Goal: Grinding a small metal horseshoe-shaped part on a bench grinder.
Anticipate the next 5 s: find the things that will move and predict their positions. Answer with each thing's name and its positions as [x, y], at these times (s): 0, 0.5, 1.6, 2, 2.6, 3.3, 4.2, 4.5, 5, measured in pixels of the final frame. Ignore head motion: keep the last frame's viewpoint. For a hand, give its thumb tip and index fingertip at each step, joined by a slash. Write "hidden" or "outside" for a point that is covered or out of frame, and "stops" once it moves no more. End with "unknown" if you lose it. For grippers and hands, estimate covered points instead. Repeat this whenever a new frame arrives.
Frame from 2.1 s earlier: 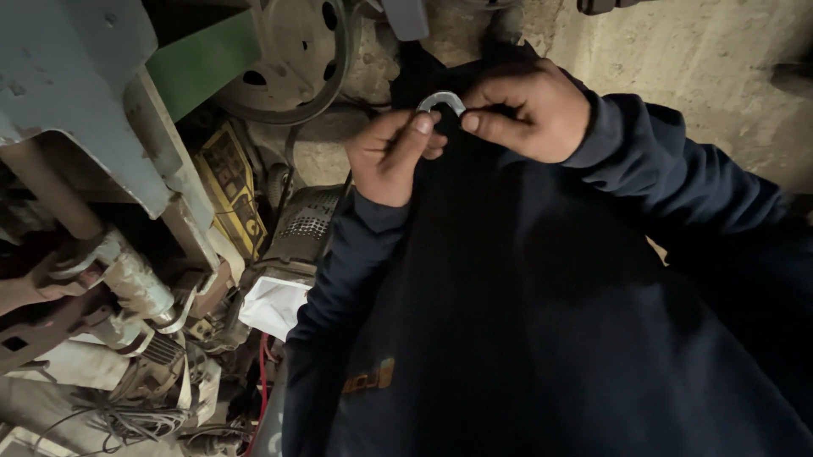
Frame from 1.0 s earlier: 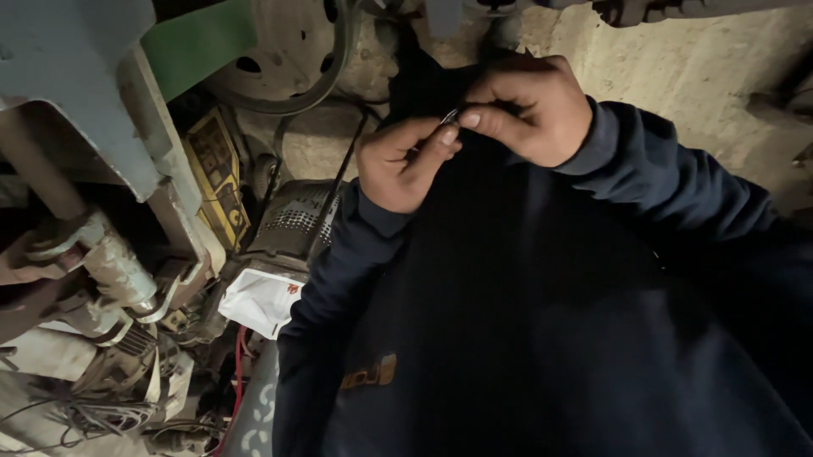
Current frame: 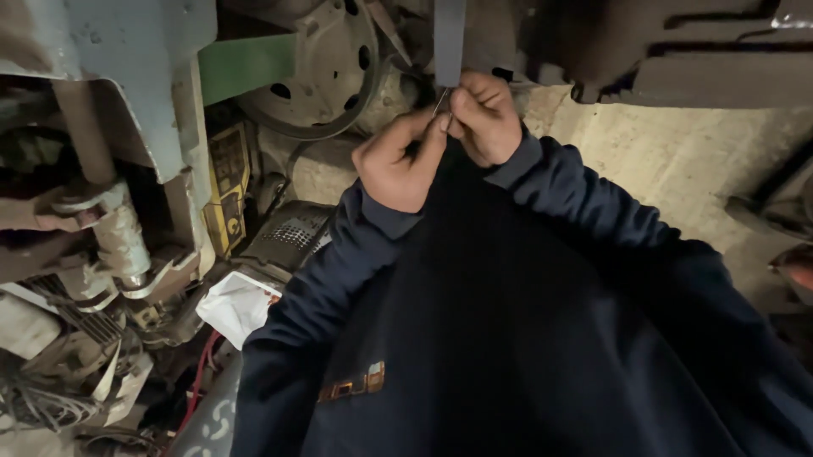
left hand: [440, 121]/[436, 103] [451, 111]/[445, 101] [454, 112]/[451, 102] [457, 115]/[451, 103] [455, 110]/[453, 102] [458, 100]/[453, 100] [449, 104]/[440, 97] [451, 104]/[444, 105] [445, 109]/[443, 99]
right hand: [467, 97]/[447, 98] [466, 87]/[458, 101] [462, 92]/[459, 103] [453, 87]/[442, 92] [460, 94]/[449, 88] [466, 89]/[451, 96] [459, 93]/[443, 97] [461, 94]/[445, 105] [462, 98]/[457, 119]

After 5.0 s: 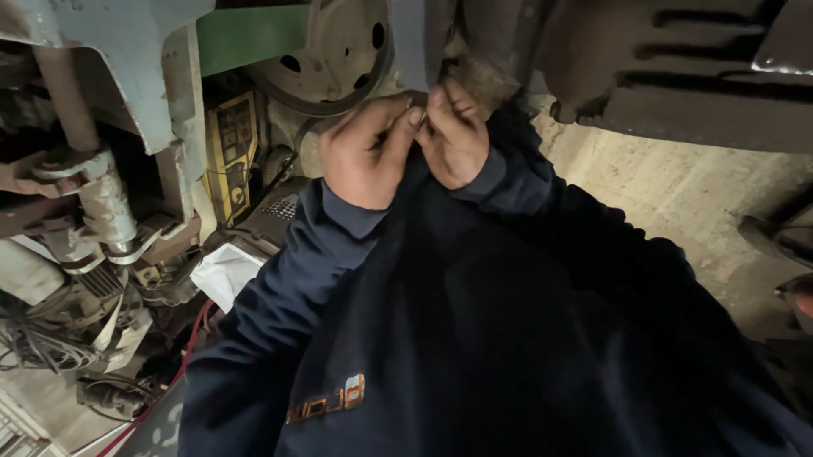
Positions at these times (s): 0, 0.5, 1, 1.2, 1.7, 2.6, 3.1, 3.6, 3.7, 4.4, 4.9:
small horseshoe-shaped metal part: [420, 102] [405, 113] [367, 136] [355, 139] [349, 140] [365, 139] [372, 149] [377, 154] [380, 155] [386, 176] [373, 167]
left hand: [413, 110]/[411, 100] [391, 124]/[394, 111] [352, 151]/[350, 138] [340, 154]/[338, 138] [334, 154]/[351, 153] [340, 152]/[356, 150] [343, 163]/[361, 167] [350, 167]/[367, 170] [350, 168]/[367, 171] [360, 182]/[372, 181] [360, 182]/[368, 175]
right hand: [443, 96]/[436, 117] [431, 106]/[413, 106] [390, 133]/[387, 131] [381, 139]/[378, 137] [358, 143]/[364, 140] [379, 135]/[387, 151] [397, 169]/[389, 174] [403, 174]/[388, 182] [406, 176]/[390, 181] [411, 191]/[396, 204] [389, 186]/[397, 159]

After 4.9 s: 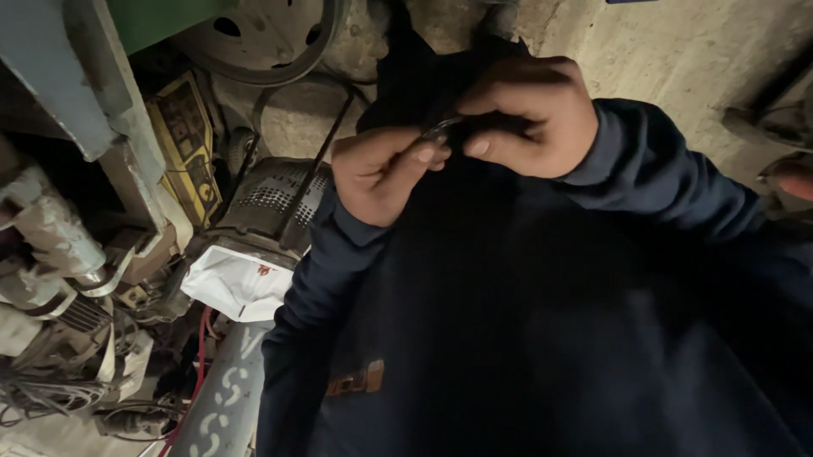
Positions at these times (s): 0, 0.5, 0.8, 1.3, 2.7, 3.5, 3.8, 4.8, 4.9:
small horseshoe-shaped metal part: [442, 127] [437, 129] [431, 97] [431, 52] [451, 34] [444, 39] [444, 38] [422, 92] [421, 118]
left hand: [430, 147]/[433, 137] [427, 143]/[426, 134] [420, 119]/[416, 114] [429, 81]/[418, 60] [451, 47]/[444, 41] [451, 54]/[442, 51] [444, 50]/[431, 65] [410, 113]/[399, 102] [418, 137]/[408, 118]
right hand: [469, 145]/[469, 112] [449, 135]/[460, 116] [448, 94]/[457, 93] [462, 51]/[439, 43] [455, 32]/[442, 40] [459, 29]/[437, 12] [459, 31]/[446, 42] [435, 90]/[444, 81] [433, 122]/[445, 103]

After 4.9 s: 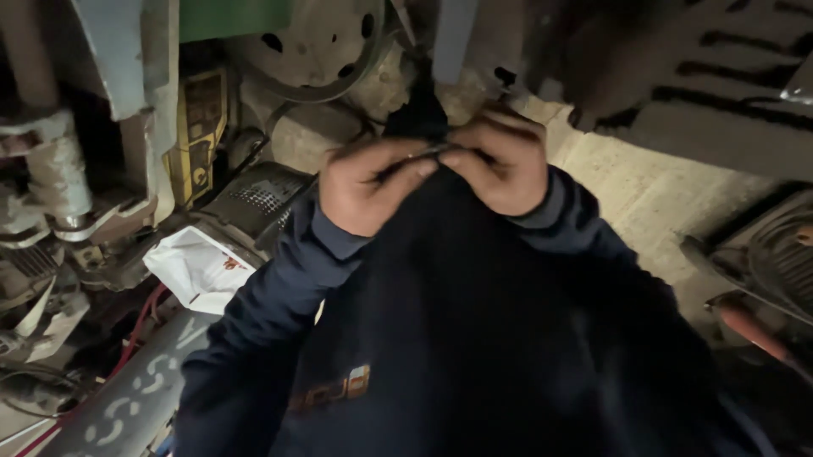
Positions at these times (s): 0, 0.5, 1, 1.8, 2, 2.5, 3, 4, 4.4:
small horseshoe-shaped metal part: [433, 150] [428, 205] [448, 196] [458, 182] [460, 178] [460, 177] [459, 198] [452, 191] [438, 195]
left hand: [427, 164]/[423, 146] [418, 217]/[417, 202] [423, 196]/[429, 197] [429, 189]/[435, 192] [426, 186]/[432, 189] [425, 184]/[432, 186] [427, 206]/[434, 206] [422, 196]/[427, 199] [428, 207]/[426, 202]
right hand: [443, 156]/[455, 144] [435, 217]/[445, 206] [467, 198]/[461, 209] [484, 197]/[463, 209] [487, 191]/[464, 197] [490, 195]/[460, 192] [484, 218]/[459, 225] [475, 216]/[458, 223] [454, 211]/[460, 178]

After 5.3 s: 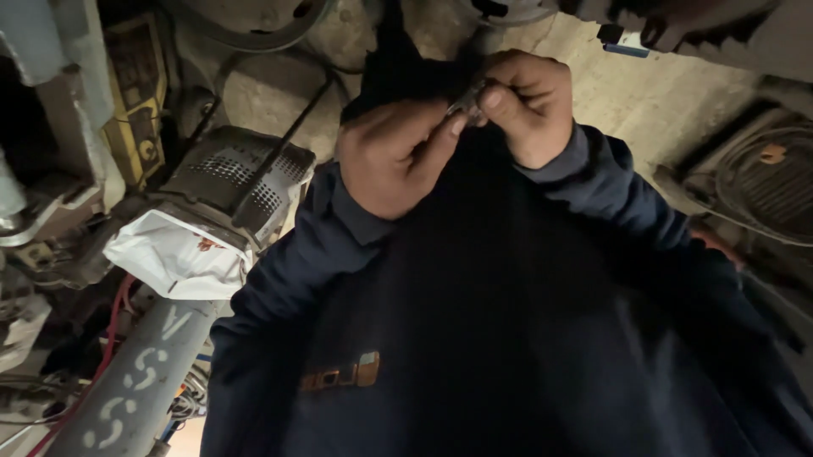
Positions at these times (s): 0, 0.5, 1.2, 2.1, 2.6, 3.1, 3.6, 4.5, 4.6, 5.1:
small horseshoe-shaped metal part: [467, 102] [479, 52] [508, 56] [502, 60] [476, 90] [460, 149] [447, 127] [506, 59] [498, 62] [497, 118]
left hand: [459, 125]/[456, 115] [499, 63]/[488, 61] [526, 51]/[514, 57] [515, 64]/[514, 62] [469, 101]/[475, 71] [443, 169]/[439, 147] [438, 144]/[430, 130] [525, 64]/[520, 63] [507, 71]/[499, 74] [485, 134]/[481, 130]
right hand: [493, 92]/[479, 96] [498, 55]/[475, 33] [514, 37]/[485, 43] [511, 61]/[482, 63] [494, 91]/[467, 89] [478, 147]/[471, 141] [466, 126]/[466, 116] [519, 71]/[493, 76] [514, 66]/[490, 70] [515, 131]/[510, 111]

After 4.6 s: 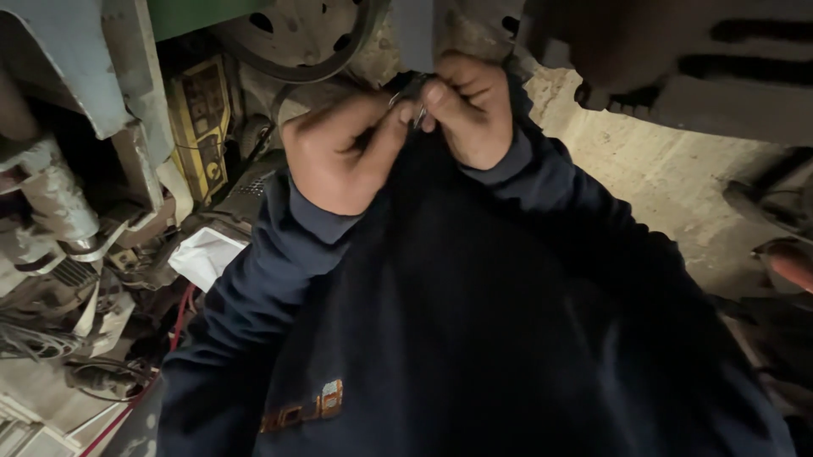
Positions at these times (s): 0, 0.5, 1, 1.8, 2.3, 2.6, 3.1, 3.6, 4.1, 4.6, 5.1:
small horseshoe-shaped metal part: [409, 93] [396, 153] [391, 142] [390, 159] [379, 161] [361, 152] [366, 168] [376, 210] [381, 221] [374, 179] [363, 156]
left hand: [400, 107]/[396, 109] [381, 171]/[384, 165] [355, 157]/[373, 160] [349, 172]/[368, 172] [334, 174]/[353, 177] [325, 166]/[344, 169] [334, 176]/[354, 160] [374, 216]/[365, 189] [369, 221]/[362, 200] [357, 189]/[359, 185] [348, 165]/[355, 156]
right hand: [436, 92]/[422, 96] [413, 165]/[414, 144] [446, 151]/[425, 167] [427, 190]/[392, 184] [422, 190]/[388, 182] [403, 186]/[379, 169] [382, 183]/[393, 177] [398, 212]/[399, 202] [393, 235]/[397, 215] [389, 186]/[394, 183] [381, 161]/[384, 157]

